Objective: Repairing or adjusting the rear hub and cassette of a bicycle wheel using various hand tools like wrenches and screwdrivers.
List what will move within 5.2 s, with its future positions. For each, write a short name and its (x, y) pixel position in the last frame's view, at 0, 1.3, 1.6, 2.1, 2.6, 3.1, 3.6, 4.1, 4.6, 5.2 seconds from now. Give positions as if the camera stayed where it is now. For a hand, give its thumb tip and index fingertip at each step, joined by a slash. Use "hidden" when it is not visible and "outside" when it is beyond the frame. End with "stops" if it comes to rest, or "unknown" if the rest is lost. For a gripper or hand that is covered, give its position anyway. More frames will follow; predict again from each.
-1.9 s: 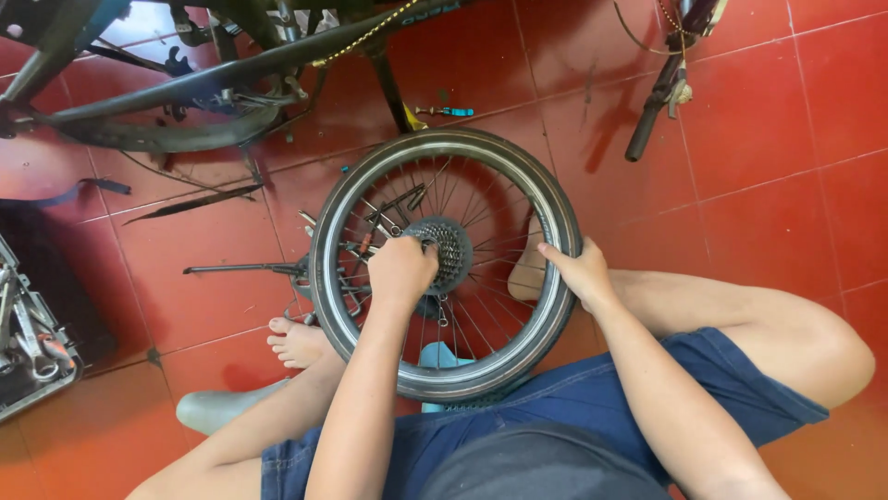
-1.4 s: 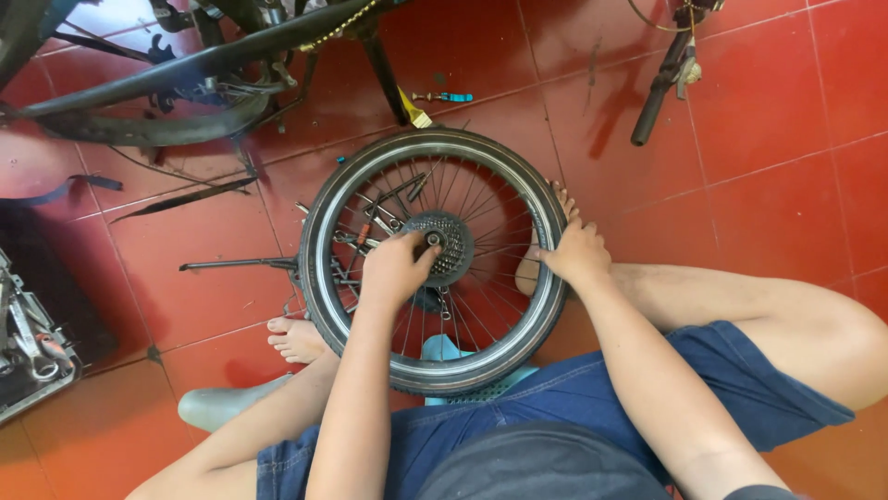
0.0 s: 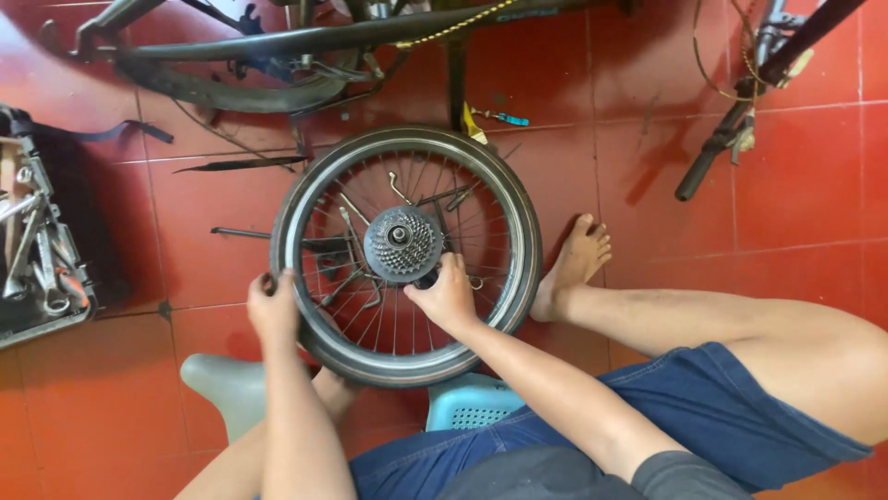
bicycle rear wheel with cassette: (405, 256) (399, 261) (359, 274) (366, 291) (373, 287) (394, 272) (410, 170) (386, 105) (363, 77) (363, 77)
left hand: (290, 270)/(268, 276) (371, 307)/(344, 261) (306, 283)/(286, 254) (253, 319)/(182, 308) (364, 289)/(243, 193) (416, 363)/(418, 193) (445, 165)/(495, 99) (399, 43)/outside (361, 78)/(383, 43) (447, 227)/(448, 225)
right hand: (409, 293)/(436, 269) (407, 272)/(420, 272) (384, 285)/(396, 282) (409, 314)/(413, 300) (411, 343)/(419, 343) (371, 357)/(373, 359) (345, 258)/(345, 225) (433, 296)/(393, 290) (482, 172)/(489, 171) (483, 175)/(498, 169)

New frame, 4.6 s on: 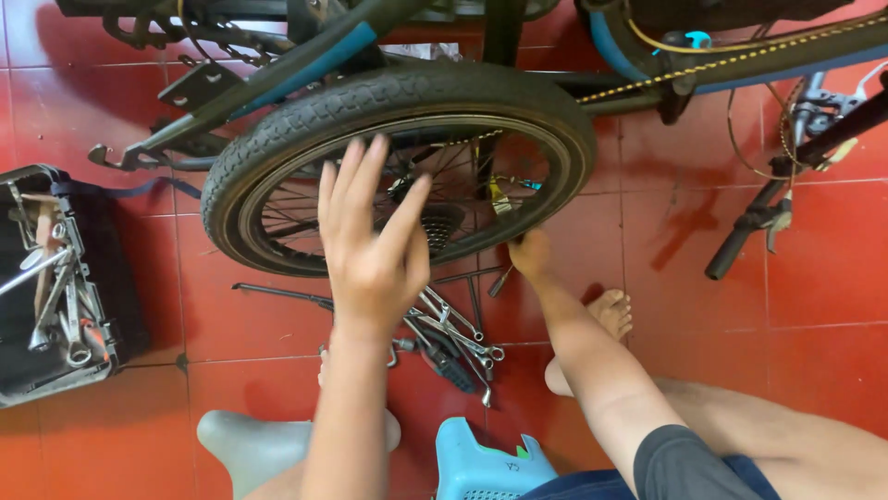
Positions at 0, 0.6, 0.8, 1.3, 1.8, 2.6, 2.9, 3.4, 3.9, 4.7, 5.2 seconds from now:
yellow-handled brush: (498, 197) (498, 197) (502, 199) (557, 257) (550, 267) (414, 271) (455, 240) (460, 240) (476, 231) (452, 250) (475, 236)
left hand: (405, 206)/(431, 180) (472, 296)/(473, 292) (478, 277)/(486, 269) (496, 267)/(489, 264) (438, 281)/(435, 275) (384, 247)/(411, 257) (394, 226)/(421, 233) (376, 237)/(442, 240) (378, 243)/(415, 253) (400, 221)/(422, 238) (365, 238)/(413, 245)
right hand: (508, 231)/(514, 230) (510, 238)/(525, 231) (511, 241)/(522, 239) (518, 260)/(535, 256) (542, 264)/(565, 256) (408, 281)/(400, 269) (445, 249)/(445, 239) (455, 252)/(455, 240) (468, 240)/(467, 230) (445, 255)/(439, 249) (469, 242)/(469, 235)

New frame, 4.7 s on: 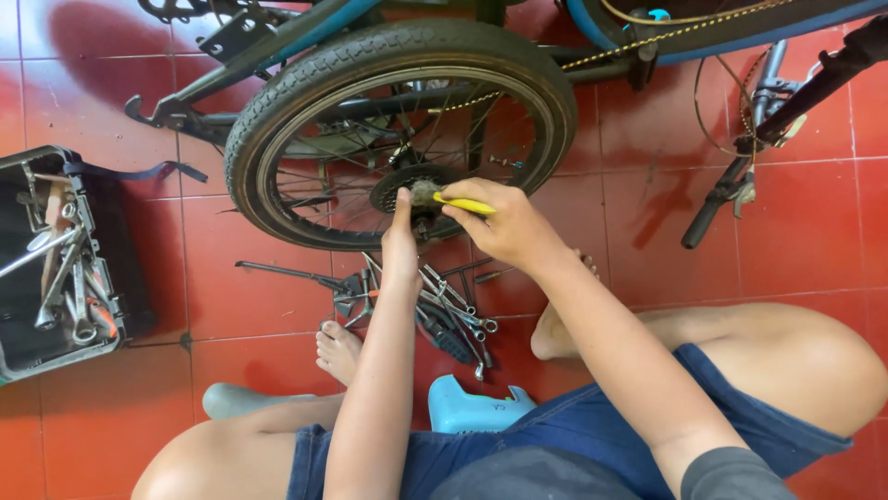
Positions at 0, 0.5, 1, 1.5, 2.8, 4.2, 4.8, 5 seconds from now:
yellow-handled brush: (452, 201) (473, 193) (475, 195) (465, 198) (383, 319) hidden hidden (407, 284)
Y-shaped socket wrench: (368, 308) (368, 308) (368, 308) (368, 308) (367, 320) (456, 293) (449, 273) (449, 276)
left hand: (404, 185)/(422, 208) (371, 206)/(413, 218) (420, 189)/(409, 226) (393, 201)/(422, 221) (352, 325)/(363, 323) (444, 277)/(447, 281) (435, 247)/(429, 256) (424, 235)/(428, 239)
right hand: (446, 206)/(441, 200) (466, 198)/(467, 191) (466, 202)/(464, 196) (451, 203)/(450, 194) (383, 338)/(383, 321) (457, 285)/(447, 276) (444, 270)/(436, 277) (443, 267)/(437, 279)

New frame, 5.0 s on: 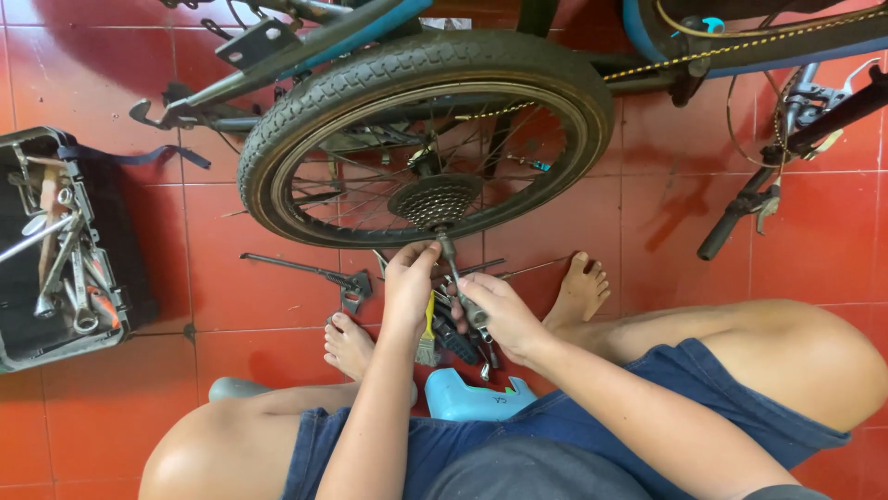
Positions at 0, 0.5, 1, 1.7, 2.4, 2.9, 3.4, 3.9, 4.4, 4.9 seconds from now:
Y-shaped socket wrench: (462, 287) (446, 300) (461, 294) (468, 291) (479, 293) (499, 302) (476, 335) (465, 338) (481, 305) (479, 306)
long silver ring wrench: hidden hidden hidden hidden hidden (472, 344) (472, 344) (472, 344) (458, 314) (454, 308)
left hand: (438, 245)/(441, 247) (441, 235)/(446, 238) (439, 235)/(441, 241) (440, 238)/(456, 235) (441, 230)/(456, 234) (429, 261)/(427, 265) (451, 322)/(445, 316) (437, 321)/(439, 312) (463, 298)/(465, 288) (456, 292)/(459, 286)
right hand: (457, 280)/(450, 291) (451, 283)/(443, 299) (461, 282)/(464, 285) (467, 274)/(455, 281) (466, 270)/(459, 282) (485, 282)/(479, 302) (474, 334)/(474, 320) (455, 333)/(465, 327) (456, 313)/(457, 308) (461, 308)/(463, 311)

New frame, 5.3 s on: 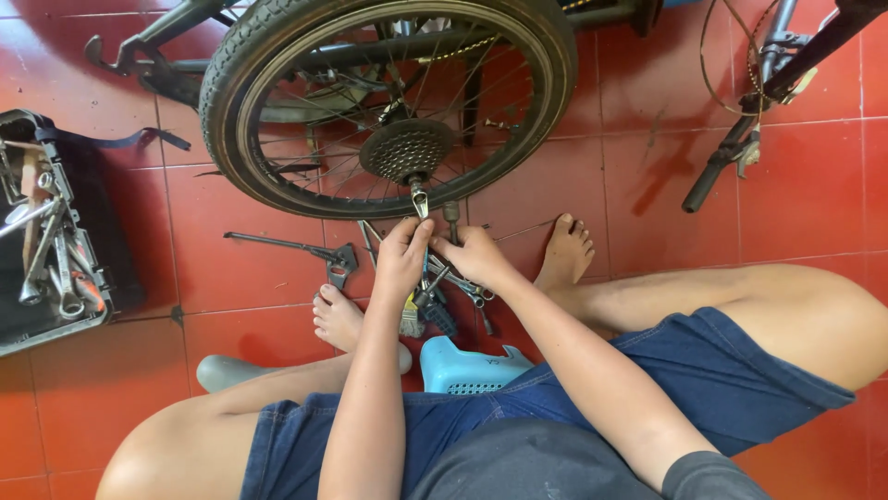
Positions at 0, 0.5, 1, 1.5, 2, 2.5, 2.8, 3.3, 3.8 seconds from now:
yellow-handled brush: (411, 314) (411, 314) (411, 314) (411, 314) (391, 284) (419, 284) (418, 289) (457, 269) (446, 279)
Y-shaped socket wrench: (455, 247) (493, 259) (478, 290) (492, 275) stops
long silver ring wrench: (423, 247) (427, 311) (430, 307) (420, 318) (420, 318) (431, 313) (435, 304) (397, 314) (397, 314)
left hand: (426, 224)/(431, 234) (436, 262)/(433, 271) (432, 283)/(426, 282) (375, 291)/(328, 290) (391, 292)/(389, 287) (402, 282)/(398, 280) (395, 277)/(394, 276) (411, 286)/(410, 280) (453, 286)/(436, 273)
right hand: (434, 242)/(434, 247) (481, 249)/(486, 245) (469, 280)/(467, 267) (445, 263)/(443, 262) (409, 297)/(403, 286) (435, 283)/(430, 270) (437, 275)/(435, 265) (419, 293)/(413, 278) (478, 285)/(474, 274)

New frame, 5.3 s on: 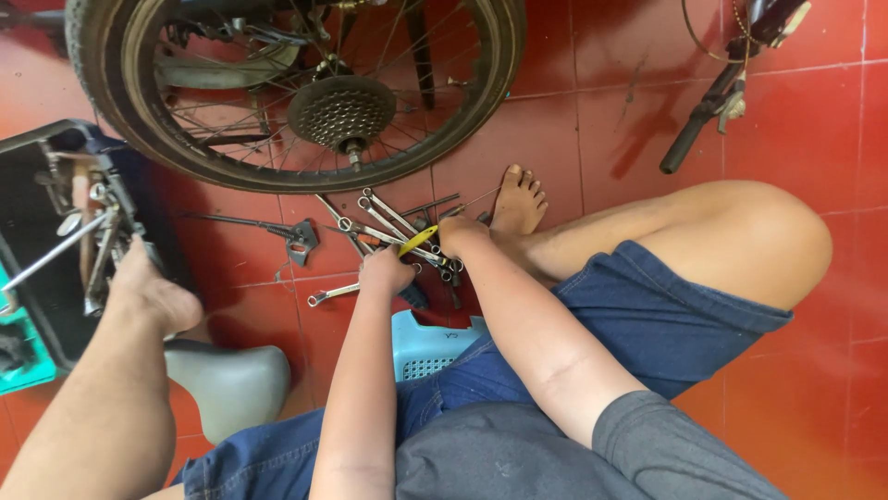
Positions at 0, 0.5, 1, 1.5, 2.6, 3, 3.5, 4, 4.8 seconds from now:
silver offset ring spanner: (398, 219) (398, 219) (398, 219) (400, 225) (401, 216) (393, 214) (376, 211) (376, 211) hidden
left hand: (418, 264)/(398, 247) (406, 266)/(398, 248) (394, 237)/(384, 226) (396, 232)/(393, 221) (369, 233)/(361, 222) (368, 235)/(368, 226) (270, 215)/(273, 212) outside (122, 251)/(132, 238)
right hand: (452, 241)/(448, 241) (438, 239)/(425, 218) (395, 227)/(402, 215) (399, 229)/(405, 224) (390, 210)/(393, 204) (388, 244)/(388, 231) (282, 236)/(279, 231) (142, 277)/(136, 271) (128, 230)/(118, 220)

